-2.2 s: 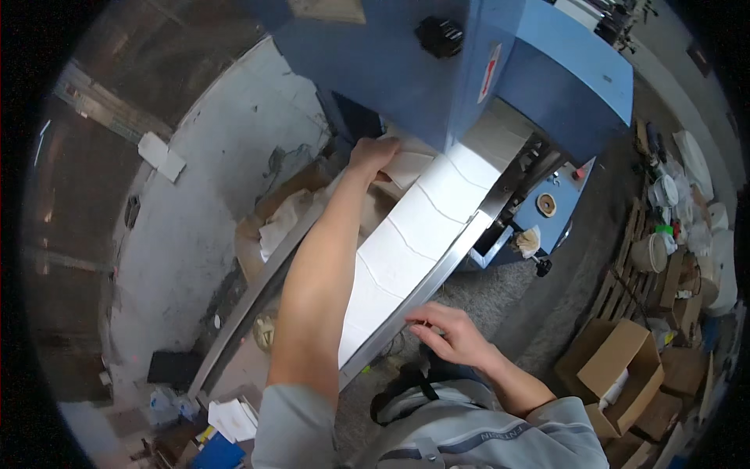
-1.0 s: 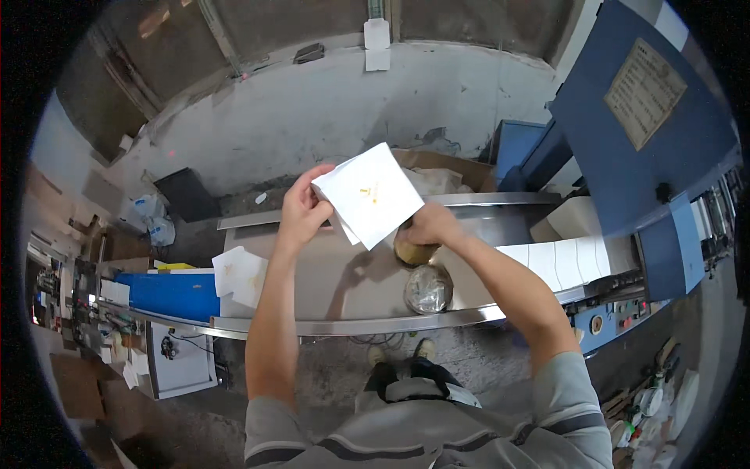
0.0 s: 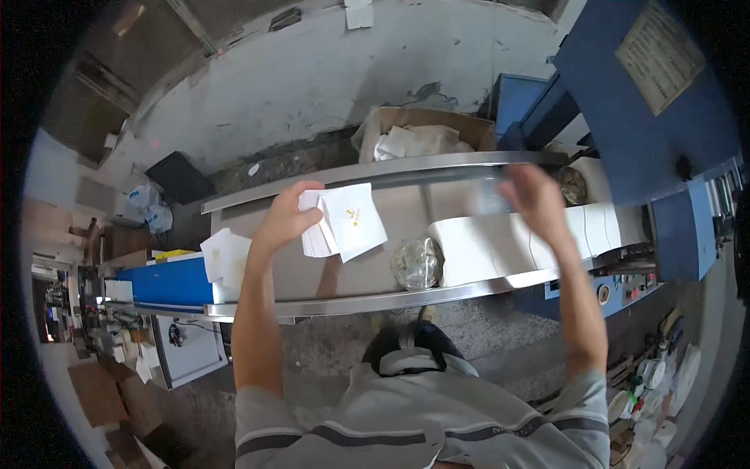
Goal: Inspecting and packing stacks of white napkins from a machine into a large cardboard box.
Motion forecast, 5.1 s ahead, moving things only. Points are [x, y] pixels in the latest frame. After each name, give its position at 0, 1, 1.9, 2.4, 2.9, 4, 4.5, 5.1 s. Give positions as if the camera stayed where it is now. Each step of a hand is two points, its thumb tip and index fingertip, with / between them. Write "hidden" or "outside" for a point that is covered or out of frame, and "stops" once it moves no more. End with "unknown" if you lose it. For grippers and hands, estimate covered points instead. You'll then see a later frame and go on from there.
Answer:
stack of white napkins with gold logo: [345, 220] [368, 282] [375, 282] [327, 266] [328, 262] [348, 256] [376, 245] [493, 265]
white napkin with gold logo: hidden hidden hidden hidden hidden [303, 266] [289, 257] [430, 139]
left hand: [320, 214]/[325, 191] [326, 262]/[325, 226] [309, 281]/[349, 243] [325, 271]/[308, 241] [313, 249]/[319, 241] [291, 260]/[301, 247] [257, 253]/[275, 238] [386, 142]/[370, 126]
right hand: [503, 190]/[511, 172] [409, 246]/[412, 227] [409, 267]/[423, 227] [374, 258]/[384, 225] [338, 243]/[347, 241] [385, 238]/[363, 234] [435, 242]/[391, 225] [545, 288]/[513, 254]

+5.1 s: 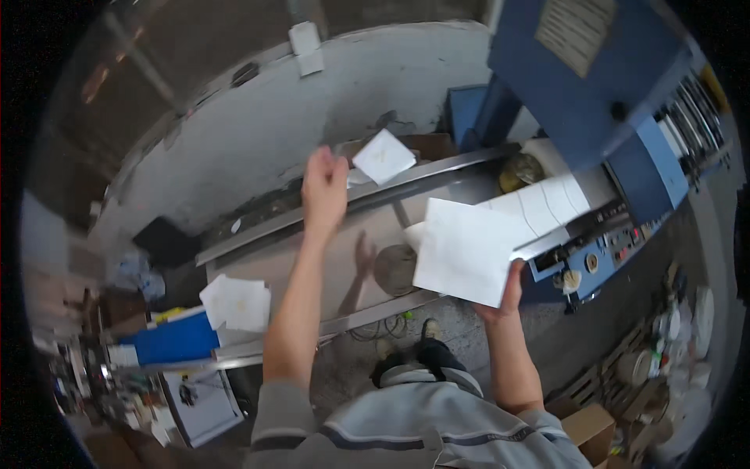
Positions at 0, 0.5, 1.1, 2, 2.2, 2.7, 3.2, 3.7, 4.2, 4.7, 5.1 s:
stack of white napkins with gold logo: [465, 252] [411, 241] [418, 245] [455, 234] [449, 226] [430, 231] [455, 227] [459, 230] [450, 225] [463, 222] [443, 233]
white napkin with gold logo: hidden hidden [375, 238] [408, 155] hidden hidden hidden hidden hidden hidden hidden
white napkin with gold logo: hidden hidden hidden hidden hidden [378, 216] [349, 141] hidden hidden hidden hidden
white napkin with gold logo: hidden hidden hidden hidden hidden hidden hidden [441, 210] [385, 208] [412, 147] hidden
left hand: [346, 167]/[330, 158] [434, 273]/[406, 250] [361, 246]/[373, 239] [352, 163]/[339, 156] [463, 248]/[437, 214] [365, 217]/[370, 220] [317, 151]/[320, 146] [448, 234]/[433, 215] [375, 210]/[378, 196] [427, 189]/[403, 163] [445, 243]/[429, 209]
right hand: [519, 258]/[481, 238] [463, 240]/[415, 228] [467, 234]/[421, 223] [515, 234]/[465, 219] [502, 231]/[452, 215] [491, 227]/[442, 214] [521, 227]/[467, 210] [493, 225]/[454, 214] [480, 224]/[459, 216] [490, 223]/[472, 214] [466, 235]/[447, 231]

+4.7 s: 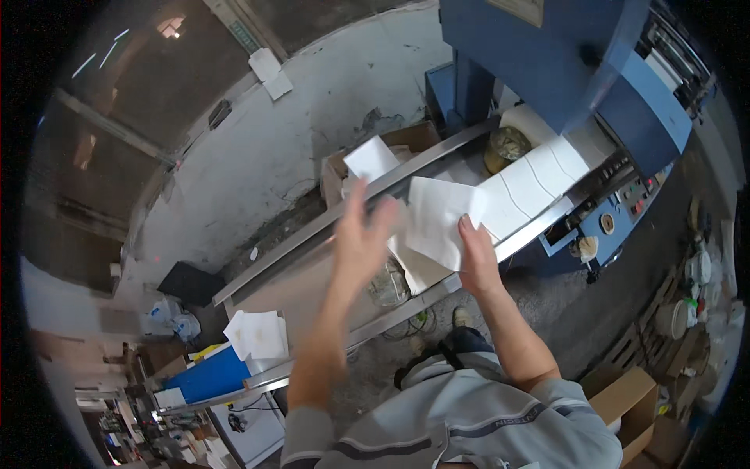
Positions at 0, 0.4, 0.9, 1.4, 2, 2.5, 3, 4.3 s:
stack of white napkins with gold logo: [443, 222] [420, 241] [406, 245] [402, 250] [329, 101] hidden hidden hidden
silver tape-wrapped weight: [389, 285] [389, 285] [389, 285] [389, 285] [389, 285] [389, 285] [378, 287] [290, 288]
left hand: [391, 201]/[369, 176] [420, 252]/[403, 218] [365, 244]/[384, 227] [375, 248]/[393, 228] [322, 119]/[325, 110] [344, 256]/[327, 242] [404, 306]/[366, 280] [247, 330]/[230, 334]
right hand: [470, 218]/[453, 211] [443, 238]/[427, 236] [440, 241]/[424, 241] [446, 249]/[426, 246] [484, 267]/[470, 252] [510, 254]/[501, 241] [408, 301]/[398, 266] [421, 277]/[393, 262]

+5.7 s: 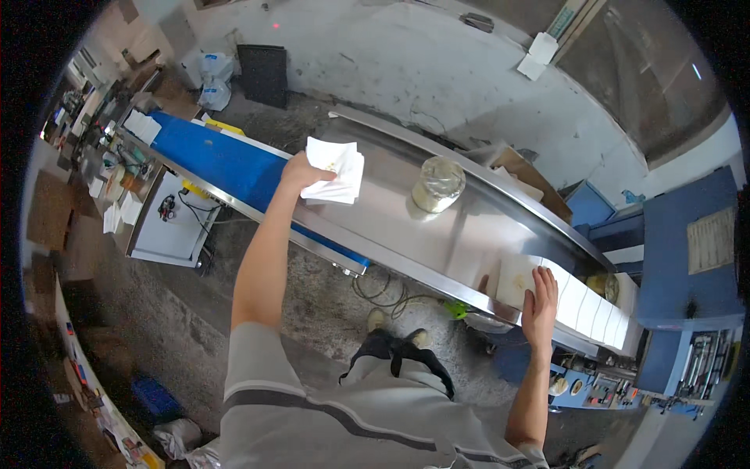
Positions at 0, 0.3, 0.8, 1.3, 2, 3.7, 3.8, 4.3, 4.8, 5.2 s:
loose pile of printed napkins: [334, 171] [346, 172] [189, 249] [108, 211] hidden hidden hidden hidden hidden hidden
stack of white napkins: [521, 280] [521, 280] [521, 280] [521, 280] [521, 280] [521, 280] [521, 280] [534, 273] [460, 243] [370, 201]
left hand: [339, 177]/[330, 160] [349, 172]/[332, 172] [190, 251]/[190, 247] [108, 223]/[117, 229] [292, 286]/[300, 282] [482, 222]/[464, 192] [497, 236]/[480, 215] [543, 291]/[534, 255] [446, 244]/[443, 216] [337, 188]/[332, 173]
right hand: [538, 295]/[542, 272] [538, 299]/[545, 276] [532, 291]/[546, 270] [556, 278]/[565, 266] [504, 303]/[521, 285] [521, 317]/[532, 300] [525, 322]/[535, 304] [557, 345]/[563, 333] [545, 335]/[552, 317] [544, 331]/[550, 315]

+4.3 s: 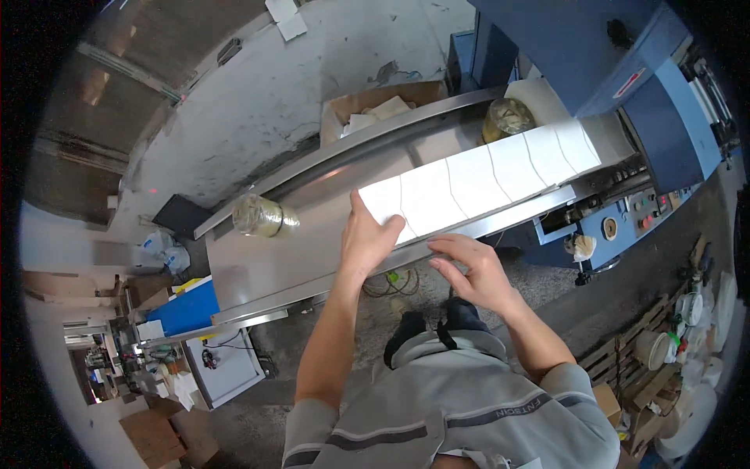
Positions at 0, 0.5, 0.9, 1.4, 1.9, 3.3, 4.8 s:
stack of white napkins: [383, 205] [310, 244] [254, 271] [246, 273] stops
stack of white napkins: [428, 197] [428, 197] [428, 197] [425, 197] [426, 183] [289, 256] [289, 256]
stack of white napkins: [473, 182] [473, 182] [473, 182] [473, 182] [473, 182] [478, 171] [333, 233]
left hand: [397, 216]/[362, 194] [291, 262]/[288, 237] [230, 285]/[226, 276] [434, 200]/[400, 190] [438, 202]/[397, 177] [486, 182]/[444, 151] [409, 233]/[394, 236]
right hand: [441, 265]/[438, 246] [421, 263]/[417, 236] [413, 262]/[412, 238] [437, 270]/[435, 245] [463, 254]/[459, 229] [510, 256]/[509, 233] [500, 227]/[498, 201]

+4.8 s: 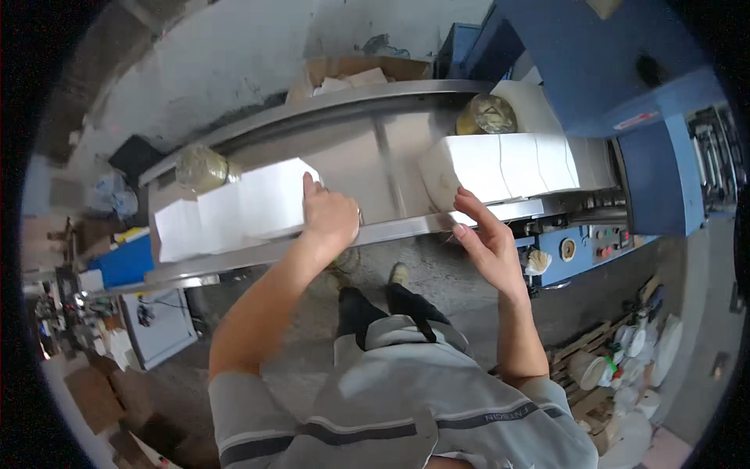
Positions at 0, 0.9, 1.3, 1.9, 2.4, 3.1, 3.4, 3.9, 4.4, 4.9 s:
yellow tape-wrapped weight: [486, 116] [486, 116] [486, 116] [486, 116] [486, 116] [486, 116] [486, 116] [474, 133] [482, 126] [482, 126]
stack of white napkins: [473, 168] [480, 160] [396, 172] [361, 177] stops
stack of white napkins: [521, 164] [521, 164] [521, 164] [521, 164] [523, 160] [459, 169] [367, 222] [369, 260] [289, 243] [211, 209]
left hand: [359, 213]/[342, 213] [489, 163]/[457, 130] [371, 170]/[357, 144] [497, 170]/[463, 143] [525, 167]/[479, 124] [423, 185]/[390, 144] [343, 258]/[330, 209] [342, 294]/[327, 243] [274, 283]/[263, 233] [194, 229]/[190, 214]
right hand: [460, 229]/[463, 200] [499, 251]/[499, 225] [487, 221]/[488, 194] [488, 228]/[494, 207] [534, 252]/[532, 231] [540, 198]/[534, 177] [502, 176]/[510, 144] [476, 146]/[474, 105] [493, 197]/[495, 171] [493, 198]/[495, 170]

